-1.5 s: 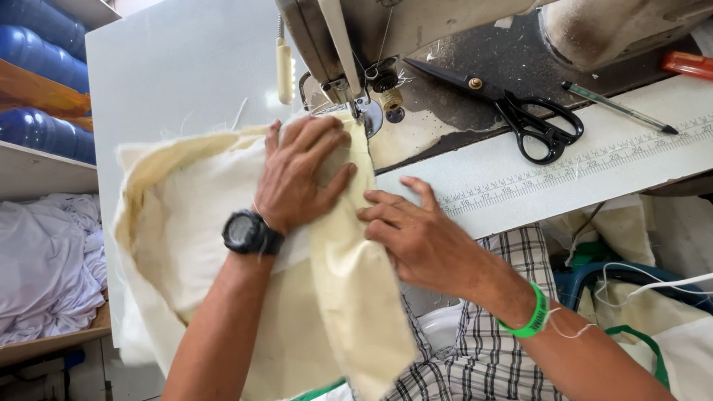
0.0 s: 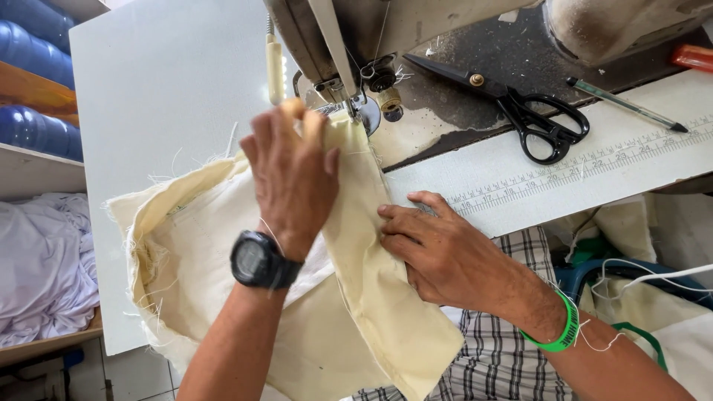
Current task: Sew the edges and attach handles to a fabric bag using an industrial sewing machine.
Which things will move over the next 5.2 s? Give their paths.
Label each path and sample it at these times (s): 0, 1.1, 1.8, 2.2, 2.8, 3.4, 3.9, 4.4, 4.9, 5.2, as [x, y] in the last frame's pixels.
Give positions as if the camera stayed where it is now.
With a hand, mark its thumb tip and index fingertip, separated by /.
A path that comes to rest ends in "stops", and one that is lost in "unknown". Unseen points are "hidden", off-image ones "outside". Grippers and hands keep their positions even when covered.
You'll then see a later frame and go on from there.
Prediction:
cream fabric bag with green handles: [278, 258] [269, 266] [274, 255] [275, 252] [279, 255] [293, 259] [288, 253] [285, 242] [279, 248] [273, 249]
left hand: [339, 147]/[321, 121] [352, 163]/[352, 145] [360, 164]/[355, 134] [356, 150]/[348, 119] [420, 367]/[421, 293] [176, 271]/[192, 280] [400, 342]/[415, 312] [418, 342]/[418, 337] [384, 320]/[364, 304] [324, 317]/[316, 322]
right hand: [410, 248]/[387, 244] [388, 196]/[367, 175] [361, 202]/[367, 161] [361, 190]/[362, 145] [447, 342]/[450, 334] [427, 302]/[440, 307] [424, 310]/[422, 301] [431, 302]/[415, 293] [430, 299]/[433, 312] [428, 297]/[433, 312]

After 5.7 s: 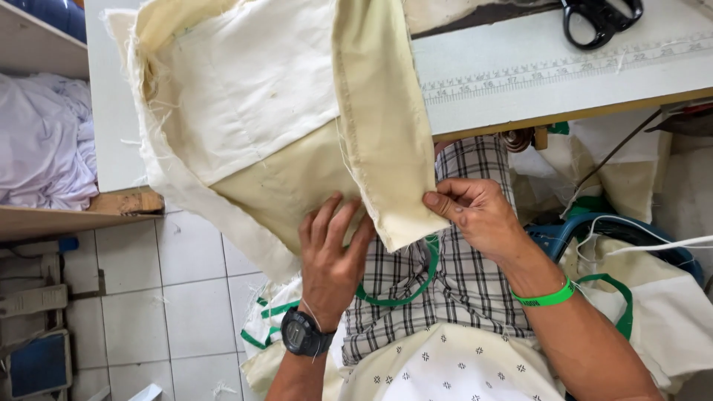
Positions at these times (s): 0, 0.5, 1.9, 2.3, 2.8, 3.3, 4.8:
cream fabric bag with green handles: [284, 117] [291, 117] [301, 112] [305, 116] [296, 124] [297, 123] [287, 121]
left hand: [370, 226]/[371, 219] [333, 264]/[333, 261] [396, 68]/[392, 46] [409, 63]/[390, 7] [363, 32]/[370, 13] [423, 53]/[444, 30] [379, 21]/[387, 17]
right hand: [424, 196]/[427, 210] [432, 200]/[427, 203] [430, 210]/[433, 224] [439, 211]/[443, 223] [429, 217]/[433, 229] stops

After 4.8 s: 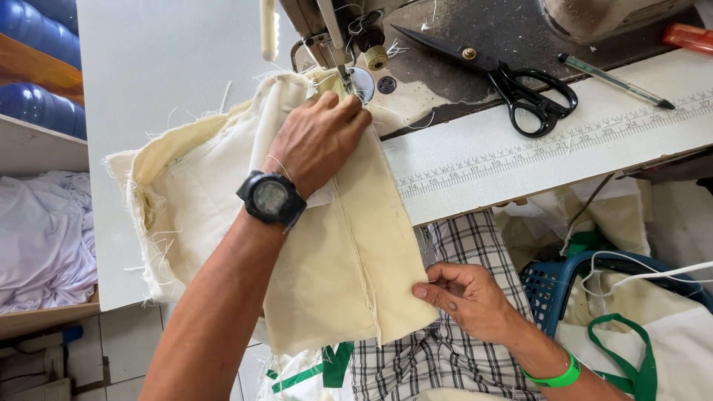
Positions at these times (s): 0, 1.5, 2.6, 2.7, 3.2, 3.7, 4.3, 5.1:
cream fabric bag with green handles: [273, 217] [279, 211] [277, 201] stops
left hand: [348, 120]/[354, 116] [376, 147]/[380, 151] [389, 200]/[391, 194] [389, 196]/[391, 191] [345, 143]/[330, 145] [363, 144]/[363, 134] [398, 238]/[402, 232] [412, 284]/[401, 288]
right hand: [417, 291]/[424, 299] [423, 280]/[421, 283] [421, 277]/[421, 282] [421, 276]/[420, 280] [422, 277]/[421, 280] [424, 277]/[422, 282] [419, 277]/[420, 281] [416, 278]/[405, 264]

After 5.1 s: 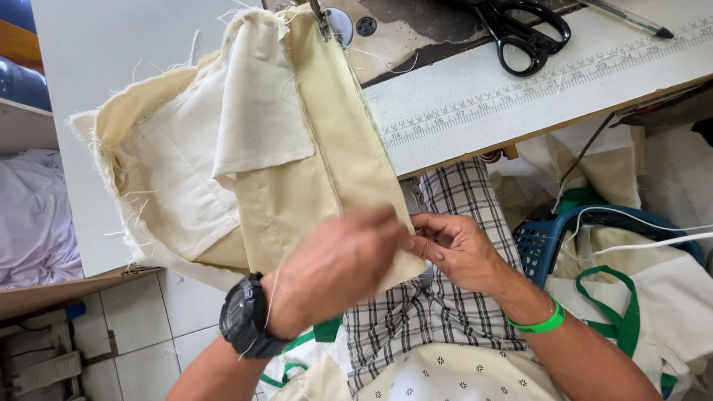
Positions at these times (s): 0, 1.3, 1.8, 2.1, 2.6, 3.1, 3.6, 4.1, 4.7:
cream fabric bag with green handles: [251, 165] [252, 150] [251, 145] [254, 148] [257, 151] [249, 162] [242, 169] [247, 159] [240, 144]
left hand: [397, 249]/[386, 254] [400, 165]/[364, 167] [382, 173]/[371, 185] [396, 183]/[370, 187] [406, 168]/[389, 178] [372, 159]/[357, 109] [367, 163]/[348, 116] [317, 7]/[304, 11] [360, 104]/[338, 71]
right hand: [404, 243]/[392, 229] [382, 269]/[395, 259] [379, 261]/[396, 256] [393, 232]/[399, 194] [397, 223]/[400, 230] [397, 239]/[388, 238] [368, 164]/[364, 141] [371, 160]/[372, 148] [367, 160]/[368, 146]

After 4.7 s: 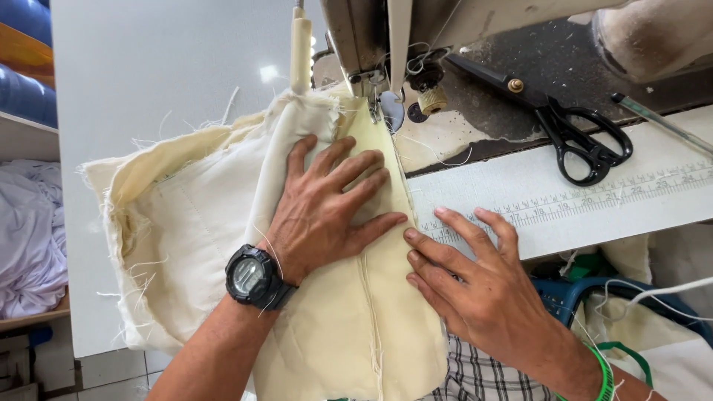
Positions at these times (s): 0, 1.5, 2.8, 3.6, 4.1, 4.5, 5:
cream fabric bag with green handles: [273, 247] [249, 186] [278, 207] [271, 181] [275, 173] [270, 151] [261, 128]
left hand: [406, 213]/[385, 175] [388, 134]/[358, 98] [416, 298]/[422, 296] [422, 237]/[422, 191] [425, 232]/[425, 190] [419, 211]/[418, 167] [408, 180]/[398, 139]
right hand: [409, 274]/[412, 259] [393, 199]/[391, 173] [456, 285]/[461, 286] [435, 310]/[455, 291] [435, 302]/[460, 289] [428, 287]/[451, 263] [418, 256]/[435, 229]

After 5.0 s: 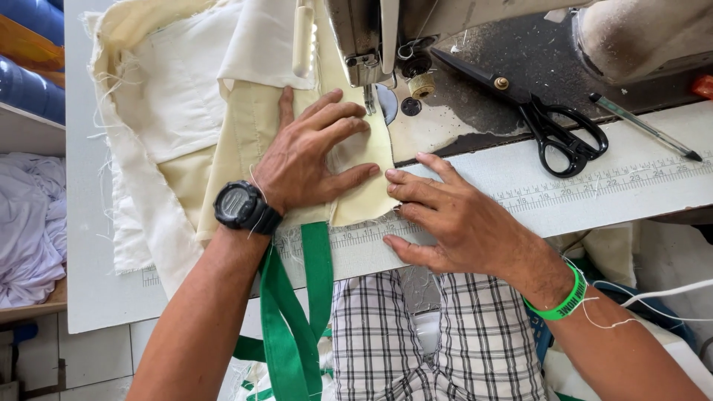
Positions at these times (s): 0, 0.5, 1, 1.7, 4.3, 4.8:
cream fabric bag with green handles: [234, 114] [221, 89] [212, 69] [226, 73] [200, 69] [187, 78]
left hand: [376, 170]/[368, 130] [369, 141]/[360, 103] [363, 119]/[357, 74] [372, 179]/[373, 149] [346, 110]/[357, 92] [318, 110]/[332, 83]
right hand: [383, 240]/[399, 216] [380, 212]/[391, 183] [380, 199]/[385, 154] [385, 189]/[395, 152] unknown

